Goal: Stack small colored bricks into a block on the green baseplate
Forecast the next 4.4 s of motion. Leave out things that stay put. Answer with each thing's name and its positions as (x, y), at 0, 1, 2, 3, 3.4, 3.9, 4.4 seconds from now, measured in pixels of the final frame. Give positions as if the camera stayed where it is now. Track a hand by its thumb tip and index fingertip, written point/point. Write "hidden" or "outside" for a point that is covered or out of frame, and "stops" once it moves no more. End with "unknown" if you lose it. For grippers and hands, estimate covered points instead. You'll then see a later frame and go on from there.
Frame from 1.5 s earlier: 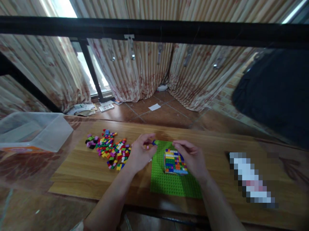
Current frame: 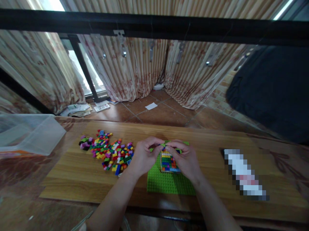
small blue brick: (163, 148) (168, 148) hidden (160, 149) (164, 153) (154, 144) (156, 146)
left hand: (163, 147)/(165, 146) (154, 148)/(161, 147) (158, 154)/(169, 150) (163, 151)/(162, 136) (164, 156)/(168, 142) (157, 147)/(160, 142) (158, 149)/(163, 144)
right hand: (165, 147)/(164, 149) (169, 148)/(167, 149) (167, 150)/(166, 150) (164, 149)/(162, 149) (166, 150)/(165, 149) (173, 149)/(169, 149) (171, 149)/(168, 151)

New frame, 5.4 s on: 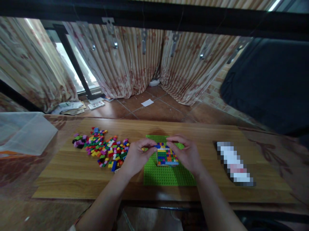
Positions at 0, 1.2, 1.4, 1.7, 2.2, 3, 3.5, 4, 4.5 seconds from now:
left hand: (156, 148)/(157, 148) (159, 145)/(161, 145) (159, 145)/(161, 145) (160, 145)/(161, 145) (160, 145)/(160, 145) (158, 142)/(161, 143) (160, 143)/(163, 147) (129, 136)/(134, 135) (121, 144)/(128, 142)
right hand: (168, 143)/(166, 141) (164, 146)/(162, 148) (163, 146)/(161, 148) (165, 143)/(164, 142) (161, 144)/(160, 143) (168, 137)/(162, 142) (164, 142)/(162, 145) (174, 137)/(170, 140) (171, 139)/(168, 141)

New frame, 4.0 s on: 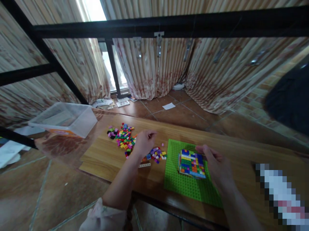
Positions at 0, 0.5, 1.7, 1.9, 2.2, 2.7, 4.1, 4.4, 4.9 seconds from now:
small pink brick: hidden hidden (173, 142) (187, 149) (190, 153) (185, 152) hidden hidden hidden
left hand: (154, 135)/(159, 135) (146, 141)/(151, 141) (176, 142)/(175, 141) (189, 149)/(188, 146) (192, 150)/(191, 147) (187, 147)/(184, 145) (182, 149)/(181, 148) (182, 149)/(182, 149) (184, 152)/(184, 151)
right hand: (203, 145)/(196, 148) (198, 146)/(193, 149) (203, 145)/(197, 145) (194, 150)/(191, 147) (192, 151)/(190, 148) (200, 150)/(196, 149) (192, 154)/(189, 153) (191, 154)/(190, 153) (189, 153)/(189, 149)

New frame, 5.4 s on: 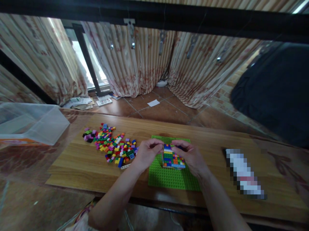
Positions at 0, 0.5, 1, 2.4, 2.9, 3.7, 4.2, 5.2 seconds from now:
small pink brick: hidden (165, 145) (168, 149) (173, 148) (172, 147) (172, 147) hidden hidden
left hand: (165, 146)/(165, 145) (168, 146)/(167, 141) (170, 149)/(169, 139) (163, 146)/(166, 145) (163, 146)/(166, 144) (163, 147)/(166, 145) (156, 144)/(161, 142) (140, 146)/(142, 148)
right hand: (172, 148)/(172, 143) (176, 145)/(173, 142) (168, 150)/(166, 146) (176, 148)/(174, 147) (173, 145)/(172, 143) (182, 140)/(175, 144) stops

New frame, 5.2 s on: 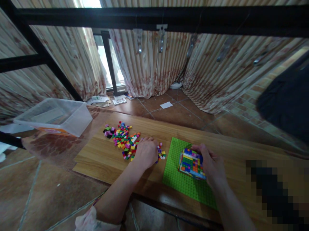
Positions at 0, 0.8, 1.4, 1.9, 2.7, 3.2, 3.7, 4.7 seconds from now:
small lilac brick: hidden (180, 148) (202, 149) (193, 153) (193, 153) (192, 154) (191, 152) (191, 152)
left hand: (156, 147)/(157, 149) (186, 149)/(185, 144) (188, 150)/(187, 145) (188, 156)/(193, 145) (188, 155)/(193, 147) (187, 157)/(193, 147) (172, 145)/(175, 138) unknown
right hand: (201, 144)/(192, 147) (201, 149)/(197, 144) (207, 151)/(203, 149) (201, 153)/(196, 153) (200, 153)/(195, 152) (197, 153)/(194, 153) (209, 150)/(200, 150) (207, 145)/(198, 143)

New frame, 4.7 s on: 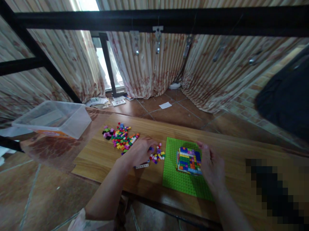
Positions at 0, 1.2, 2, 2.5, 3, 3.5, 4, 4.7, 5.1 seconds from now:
right hand: (206, 145)/(196, 143) (197, 156)/(194, 153) (196, 149)/(195, 153) (196, 148)/(194, 152) (196, 148)/(192, 150) (196, 147)/(192, 149) (193, 147)/(191, 150) (193, 147)/(190, 150) (215, 144)/(205, 143)

